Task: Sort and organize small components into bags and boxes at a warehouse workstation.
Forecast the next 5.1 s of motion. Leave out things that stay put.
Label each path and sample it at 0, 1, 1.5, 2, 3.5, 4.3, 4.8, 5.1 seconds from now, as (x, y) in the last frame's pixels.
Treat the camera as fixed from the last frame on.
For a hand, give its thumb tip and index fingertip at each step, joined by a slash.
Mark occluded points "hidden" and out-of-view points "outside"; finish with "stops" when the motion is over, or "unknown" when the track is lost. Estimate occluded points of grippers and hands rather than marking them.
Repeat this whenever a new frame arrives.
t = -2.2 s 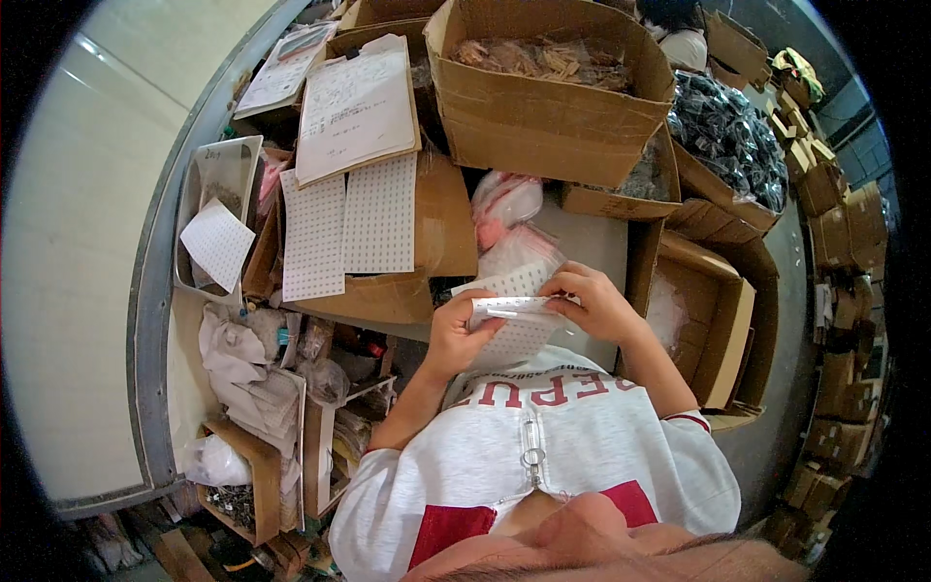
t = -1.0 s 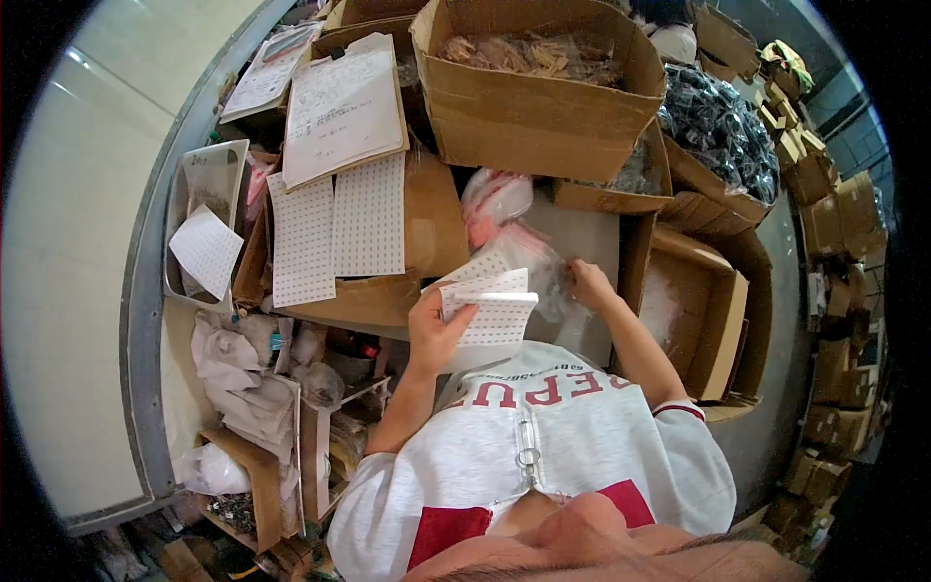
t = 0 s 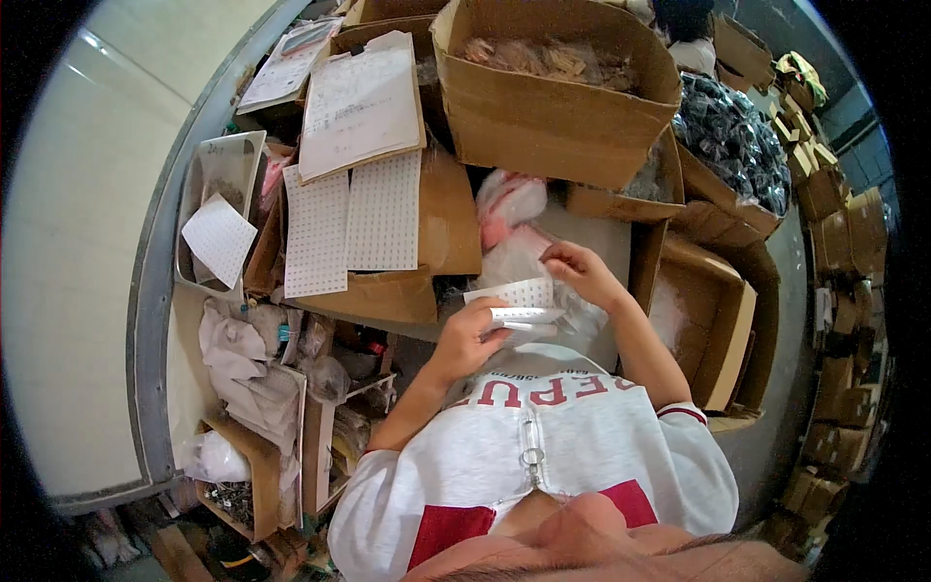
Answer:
folded white sticker sheets: (515, 308) (526, 322) (527, 323) (528, 323) (515, 318) stops
small clear zip bag: (550, 290) (542, 320) (540, 324) (544, 323) (572, 302) hidden hidden hidden
small clear zip bag: hidden hidden hidden hidden hidden (556, 291) (537, 304) (531, 310)
left hand: (505, 331)/(510, 314) (513, 337)/(513, 322) (514, 336)/(516, 319) (515, 339)/(517, 323) (495, 325)/(494, 307) (490, 328)/(489, 312) (497, 329)/(501, 312) (499, 329)/(504, 314)
right hand: (546, 270)/(548, 260) (550, 307)/(551, 297) (557, 318)/(554, 310) (554, 314)/(555, 304) (586, 305)/(580, 284) (570, 292)/(578, 276) (537, 304)/(544, 286) (541, 307)/(541, 289)

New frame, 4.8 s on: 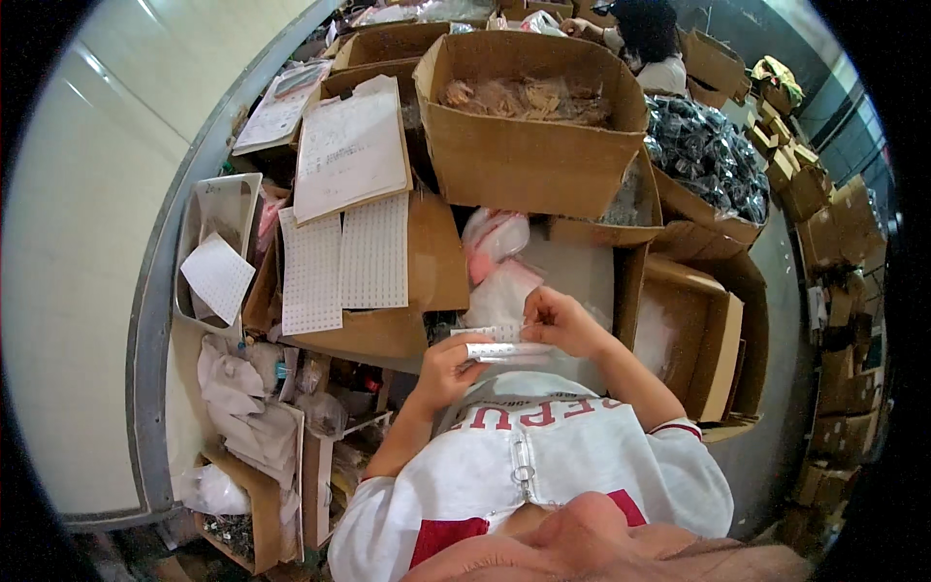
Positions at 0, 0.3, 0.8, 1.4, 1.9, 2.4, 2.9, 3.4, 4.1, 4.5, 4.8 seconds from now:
folded white sticker sheets: (502, 349) (505, 350) (508, 348) (497, 344) (482, 338) (469, 335) (474, 334) (475, 339) (476, 333) (469, 337) (480, 331)
small clear zip bag: (524, 335) (518, 341) (526, 343) (555, 333) (554, 328) hidden hidden hidden hidden hidden hidden
stack of clear zip bags: hidden hidden hidden hidden hidden (561, 326) (561, 328) (546, 316) (549, 320) (636, 330) (653, 340)
left hand: (487, 361)/(489, 345) (488, 361)/(492, 346) (493, 363)/(499, 352) (479, 363)/(481, 347) (459, 353)/(460, 338) (448, 350)/(446, 335) (453, 347)/(450, 333) (454, 352)/(453, 338) (456, 347)/(456, 333) (451, 349)/(448, 334) (455, 345)/(453, 326)
right hand: (524, 335)/(530, 317) (527, 337)/(526, 320) (536, 340)/(534, 332) (552, 313)/(550, 309) (570, 319)/(569, 314) (541, 328)/(548, 324) (569, 326)/(585, 296) (532, 305)/(552, 277) (555, 324)/(570, 305) (641, 312)/(651, 295) (595, 304)/(611, 278)

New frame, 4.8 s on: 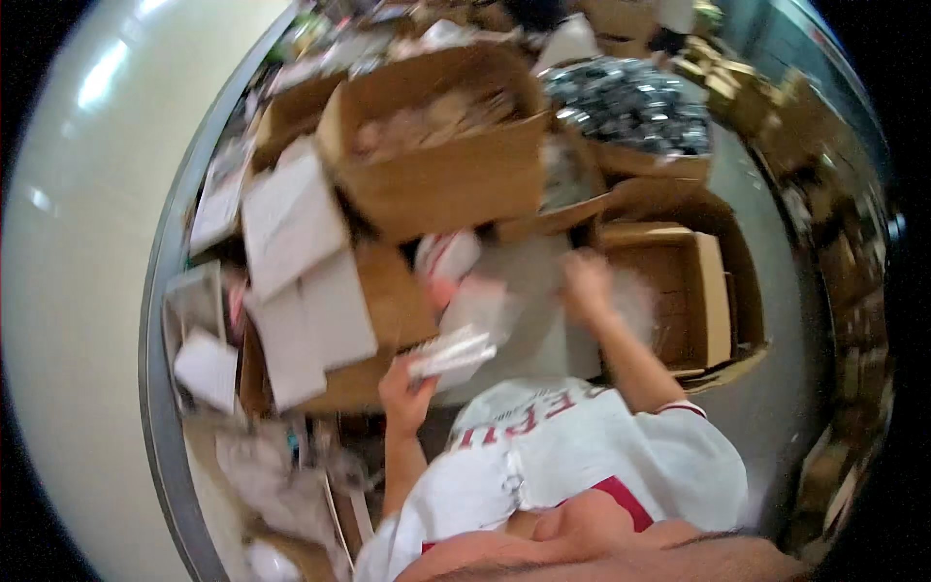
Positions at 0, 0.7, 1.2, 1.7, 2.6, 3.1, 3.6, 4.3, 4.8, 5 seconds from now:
folded white sticker sheets: (452, 355) (452, 366) (473, 328) (481, 345) (481, 341) (454, 359) (457, 359) (474, 359) (487, 357) (486, 351)
small clear zip bag: hidden hidden (486, 311) (494, 335) (496, 335) (544, 317) (550, 331) hidden hidden hidden
small clear zip bag: hidden hidden hidden hidden hidden hidden (511, 312) (496, 318) (497, 345) (516, 331)
left hand: (434, 375)/(426, 358) (433, 376)/(425, 362) (465, 330)/(456, 319) (471, 350)/(456, 333) (474, 347)/(463, 334) (437, 355)/(427, 345) (439, 357)/(428, 348) (463, 362)/(451, 348) (486, 361)/(475, 347) (476, 361)/(463, 347)
right hand: (561, 291)/(567, 262) (507, 345)/(494, 317) (498, 328)/(491, 311) (508, 348)/(502, 331) (506, 339)/(502, 331) (541, 312)/(535, 300) (524, 317)/(522, 304) (494, 301)/(494, 294) (500, 341)/(495, 333) (519, 318)/(516, 312)

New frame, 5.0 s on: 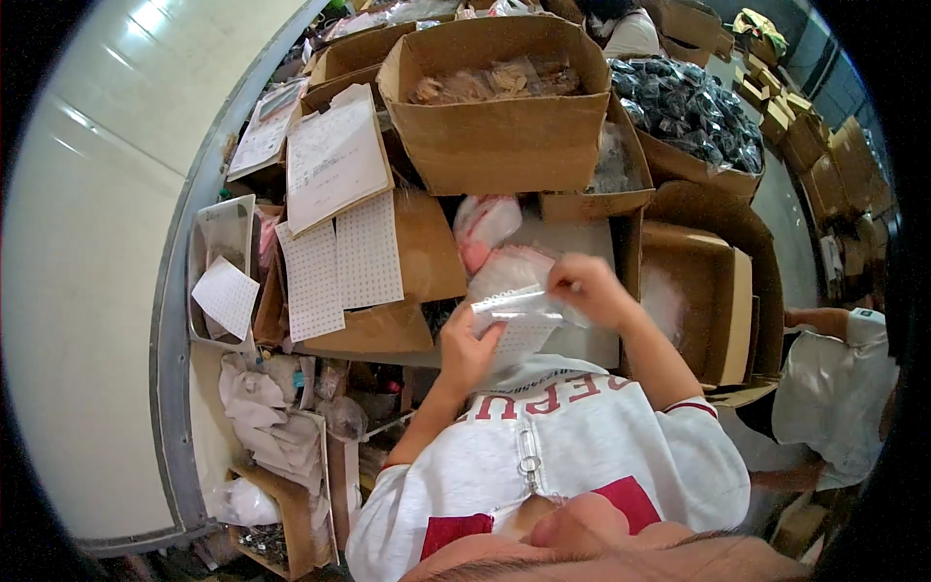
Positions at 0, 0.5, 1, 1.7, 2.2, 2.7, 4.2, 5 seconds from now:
folded white sticker sheets: (515, 317) (493, 324) (488, 320) (511, 319) (527, 335) (502, 322) (490, 322) (517, 316)
small clear zip bag: (550, 304) (579, 300) (581, 311) hidden hidden hidden hidden hidden
small clear zip bag: hidden hidden (552, 283) (540, 291) (528, 320) (578, 307) hidden hidden
left hand: (503, 325)/(493, 308) (473, 320)/(464, 306) (468, 319)/(460, 305) (497, 338)/(493, 320) (517, 348)/(516, 333) (488, 337)/(482, 319) (475, 333)/(467, 317) (513, 327)/(504, 309)
right hand: (556, 291)/(554, 285) (584, 293)/(580, 279) (568, 284)/(569, 271) (538, 280)/(539, 274) (529, 320)/(527, 311) (594, 306)/(586, 292) (573, 298)/(580, 285) (535, 325)/(531, 314)

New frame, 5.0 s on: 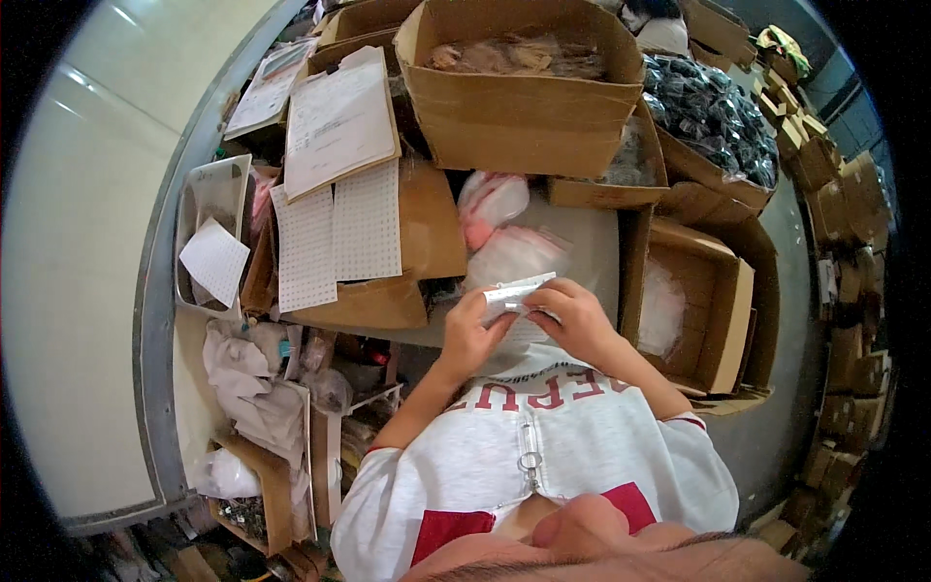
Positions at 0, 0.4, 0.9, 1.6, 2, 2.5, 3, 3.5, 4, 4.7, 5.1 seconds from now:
folded white sticker sheets: (518, 303) (513, 311) (517, 313) (460, 292) (484, 291) (501, 307) (509, 318) (514, 321) (516, 325) (515, 325) (528, 324)
small clear zip bag: (528, 307) (516, 307) (522, 304) (569, 272) hidden hidden hidden hidden hidden hidden hidden
small clear zip bag: hidden hidden hidden hidden (551, 279) (549, 268) (516, 309) (521, 314) (525, 317) (524, 317) (548, 306)
left hand: (513, 314)/(504, 295) (507, 312)/(500, 296) (503, 309)/(495, 299) (436, 306)/(430, 291) (457, 303)/(451, 286) (481, 318)/(476, 298) (503, 329)/(499, 306) (509, 330)/(507, 309) stops
right hand: (536, 313)/(533, 302) (527, 311)/(521, 303) (531, 313)/(525, 307) (575, 270)/(584, 250) (554, 264)/(557, 247) (548, 262)/(554, 251) (507, 311)/(500, 299) (518, 314)/(515, 303) (518, 317)/(517, 307) (516, 319)/(518, 311) (551, 290)/(551, 285)

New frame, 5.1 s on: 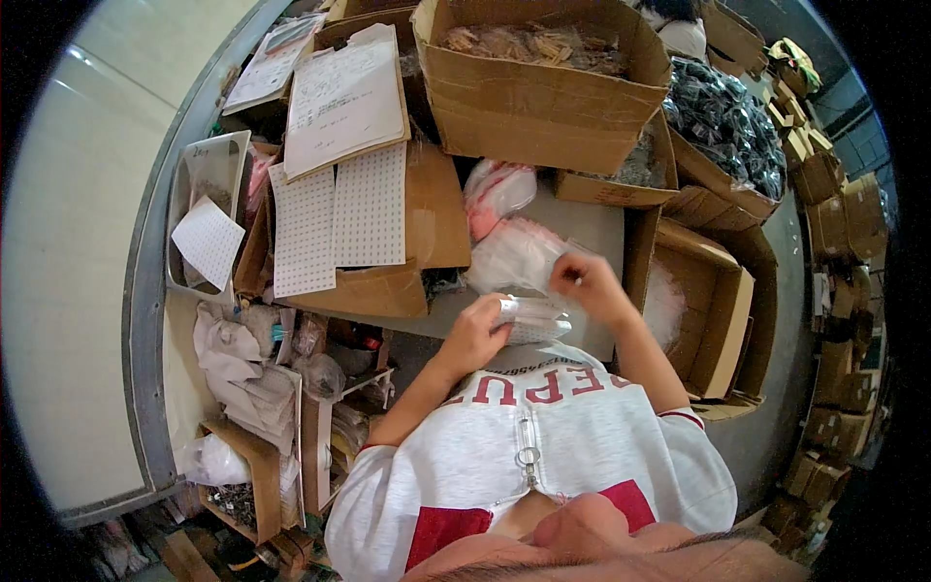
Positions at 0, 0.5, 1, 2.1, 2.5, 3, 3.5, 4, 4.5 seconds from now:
folded white sticker sheets: (531, 319) (519, 310) (526, 311) (499, 304) (516, 319) (535, 322) (532, 319) (504, 303) (500, 300)
small clear zip bag: (551, 301) (573, 284) (566, 274) hidden hidden hidden hidden hidden hidden
small clear zip bag: hidden hidden hidden (537, 268) (529, 293) (537, 311) (542, 310) (568, 283) (568, 280)
left hand: (510, 326)/(511, 304) (495, 318)/(492, 295) (500, 316)/(496, 292) (476, 313)/(473, 292) (493, 330)/(502, 317) (502, 339)/(517, 332) (504, 332)/(512, 322) (476, 314)/(479, 301) (473, 316)/(474, 301)
right hand: (556, 285)/(556, 281) (584, 274)/(591, 264) (570, 260)/(575, 251) (545, 280)/(547, 278) (531, 285)/(524, 266) (529, 303)/(523, 292) (543, 302)/(544, 294) (581, 275)/(575, 261) (574, 260)/(574, 248)

